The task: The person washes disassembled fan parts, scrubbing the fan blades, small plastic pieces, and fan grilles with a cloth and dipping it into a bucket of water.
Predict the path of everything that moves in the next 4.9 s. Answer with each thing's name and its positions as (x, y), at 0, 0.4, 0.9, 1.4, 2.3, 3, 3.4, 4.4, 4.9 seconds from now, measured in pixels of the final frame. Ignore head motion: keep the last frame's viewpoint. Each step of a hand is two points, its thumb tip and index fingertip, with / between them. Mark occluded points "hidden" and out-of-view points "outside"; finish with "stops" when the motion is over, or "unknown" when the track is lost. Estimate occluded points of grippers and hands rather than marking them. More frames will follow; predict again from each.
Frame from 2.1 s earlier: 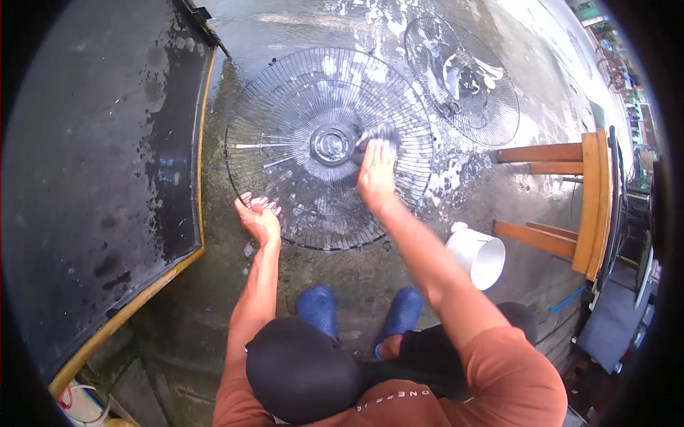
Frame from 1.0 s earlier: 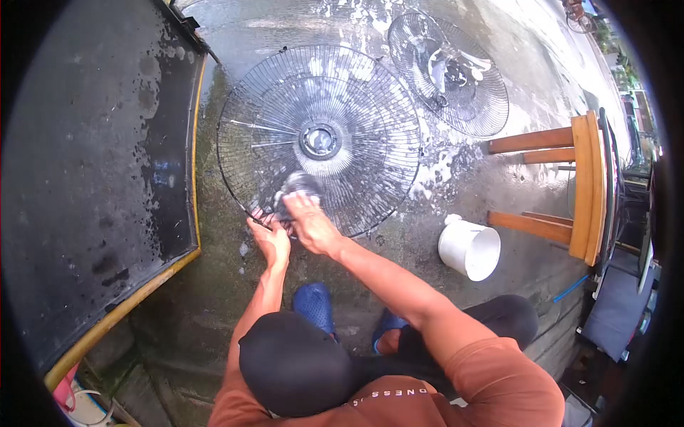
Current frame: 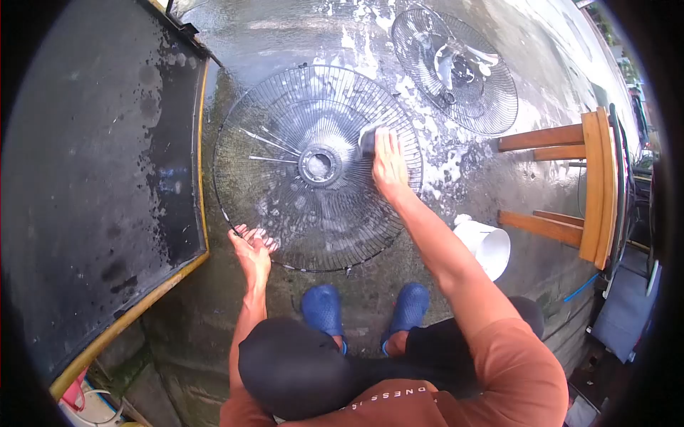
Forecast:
black wire fan grille: (318, 167) (318, 167) (318, 164) (320, 167) (324, 167) (317, 164) (343, 170) stops
dark gray cloth: (373, 140) (334, 121) (327, 215) (376, 112) (378, 208) (507, 238) hidden hidden (507, 223)
left hand: (259, 235)/(245, 224) (250, 231)/(239, 224) (241, 221)/(234, 215) (254, 234)/(244, 226) (249, 224)/(239, 218) (235, 213)/(216, 200) (343, 181)/(345, 167) (405, 245)/(406, 210) (389, 209)/(374, 194)
right hand: (379, 153)/(378, 130) (336, 133)/(324, 118) (323, 234)/(321, 212) (357, 115)/(368, 96) (397, 227)/(375, 222) (519, 237)/(514, 232) (460, 245)/(461, 242) (461, 227)/(453, 229) (520, 227)/(509, 212)

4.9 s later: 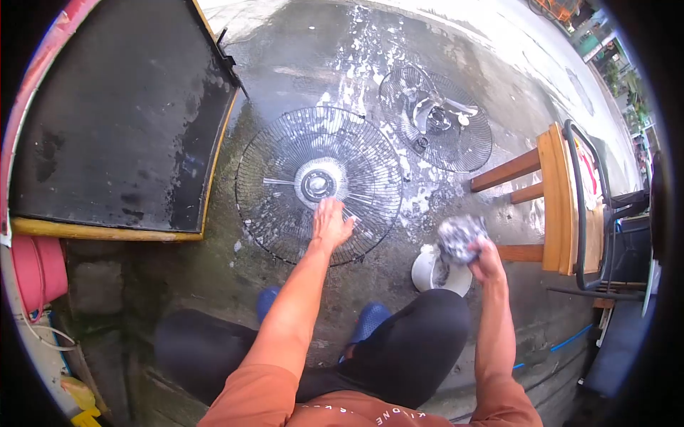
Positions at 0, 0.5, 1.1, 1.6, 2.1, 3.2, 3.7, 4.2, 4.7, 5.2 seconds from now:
black wire fan grille: (318, 186) (316, 183) (318, 184) (320, 185) (320, 184) (329, 191) stops
dark gray cloth: (461, 238) (324, 134) (390, 195) (349, 245) (370, 233) (294, 196) (280, 208) (282, 163) (401, 184) (363, 175)
left hand: (353, 219)/(343, 207) (336, 204)/(302, 171) unknown
right hand: (472, 241)/(463, 229) (325, 142)/(316, 139) (387, 208)/(385, 189) (363, 250)/(342, 248) (371, 246)/(370, 227) (299, 192)/(288, 192) (282, 235)/(268, 216) (298, 165)/(276, 167) (399, 199)/(397, 182) (372, 188)/(365, 162)

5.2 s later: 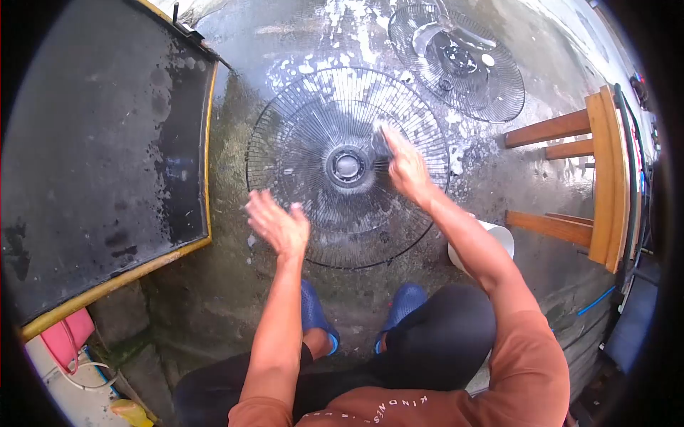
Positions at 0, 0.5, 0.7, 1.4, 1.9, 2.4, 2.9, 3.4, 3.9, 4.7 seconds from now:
black wire fan grille: (346, 167) (348, 166) (348, 166) (348, 166) (344, 166) (337, 166) (330, 166) (332, 166) (335, 166) hidden
dark gray cloth: (384, 143) (366, 210) (391, 170) (382, 219) (398, 198) (351, 208) (302, 205) (278, 186) (341, 100) (334, 98)
left hand: (294, 204)/(263, 193) (349, 219)/(311, 181) unknown
right hand: (398, 159)/(385, 127) (366, 233)/(356, 210) (398, 187)/(394, 164) (392, 242)/(375, 220) (407, 217)/(391, 200) (367, 229)/(345, 220) (315, 217)/(296, 222) (286, 201)/(266, 192) (347, 110)/(335, 95) (339, 117)/(324, 105)

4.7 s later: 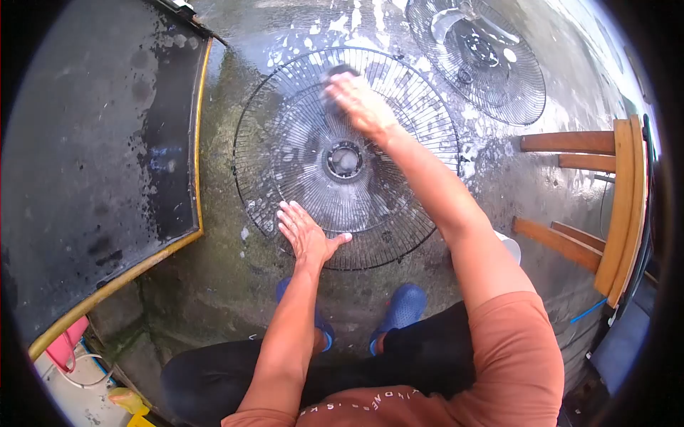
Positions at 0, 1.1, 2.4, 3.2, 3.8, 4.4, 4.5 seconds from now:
black wire fan grille: hidden (344, 162) (352, 165) (443, 111) (320, 61) (383, 54) (381, 38)
dark gray cloth: (341, 83) (391, 84) (482, 256) hidden hidden (585, 74) hidden
right hand: (346, 104)/(329, 90) (398, 114)/(379, 87) (483, 261)/(484, 252) (470, 245)/(473, 244) (473, 255)/(476, 254) (589, 107)/(576, 89) unknown

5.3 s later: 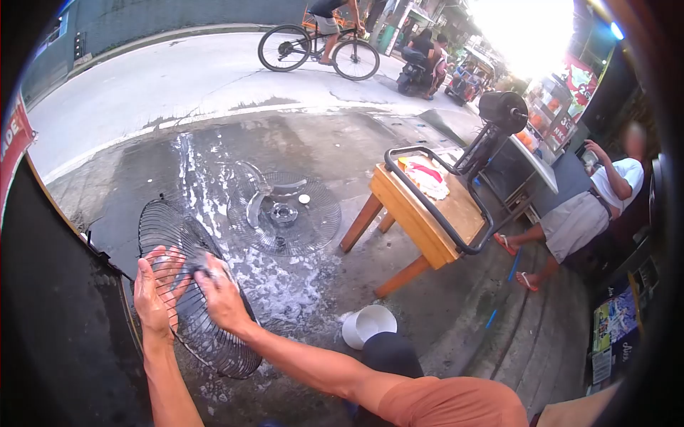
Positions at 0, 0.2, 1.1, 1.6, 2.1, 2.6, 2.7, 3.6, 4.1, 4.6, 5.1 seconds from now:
black wire fan grille: (199, 288) (203, 281) (198, 286) (192, 268) (199, 264) (213, 270) (213, 268) (215, 258) (214, 257) (214, 263) (206, 257)
dark gray cloth: (201, 268) (148, 267) (238, 274) (193, 271) (191, 266) (234, 262) (238, 265) (249, 268) (246, 269) (245, 269) (239, 270)
left hand: (138, 258)/(162, 249) (124, 263)/(152, 244) (164, 257)/(186, 257) (152, 261)/(183, 251) (158, 255)/(186, 238) (186, 258)/(196, 248) (187, 258)/(201, 252) (203, 267)/(215, 274) (193, 259)/(207, 268) (193, 265)/(206, 273) (179, 262)/(192, 269)
right hand: (200, 274)/(206, 254) (149, 284)/(152, 247) (237, 265)/(233, 282) (196, 305)/(185, 271) (202, 286)/(194, 251) (235, 260)/(235, 259) (239, 259)/(236, 264) (249, 260)/(244, 272) (246, 259)/(243, 270) (246, 260)/(244, 272) (239, 259)/(241, 273)

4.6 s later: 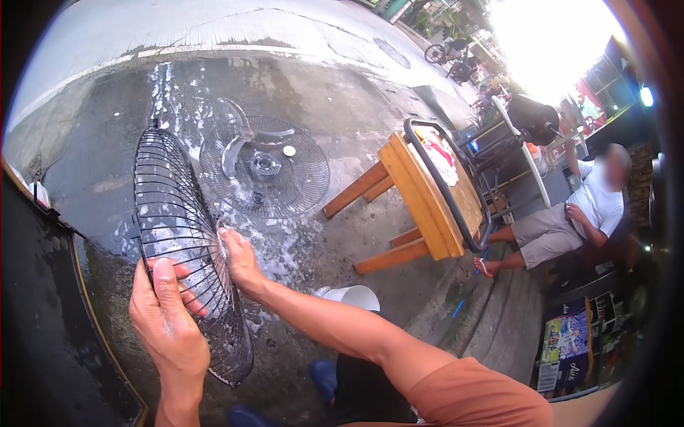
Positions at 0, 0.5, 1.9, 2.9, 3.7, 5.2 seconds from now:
black wire fan grille: (192, 254) (179, 242) (152, 286) (172, 285) (163, 287) (167, 320)
dark gray cloth: (222, 239) (214, 240) (198, 265) (109, 322) (114, 304) (152, 287)
left hand: (159, 260)/(179, 268) (136, 252)/(157, 260) (89, 254)/(126, 267) (64, 287)/(123, 258) (73, 281)/(114, 245) (90, 276)/(115, 273)
right hand: (224, 229)/(220, 242) (216, 226)/(216, 242) (197, 274)/(192, 262) (122, 350)/(103, 296) (121, 304)/(108, 248) (149, 293)/(148, 246)

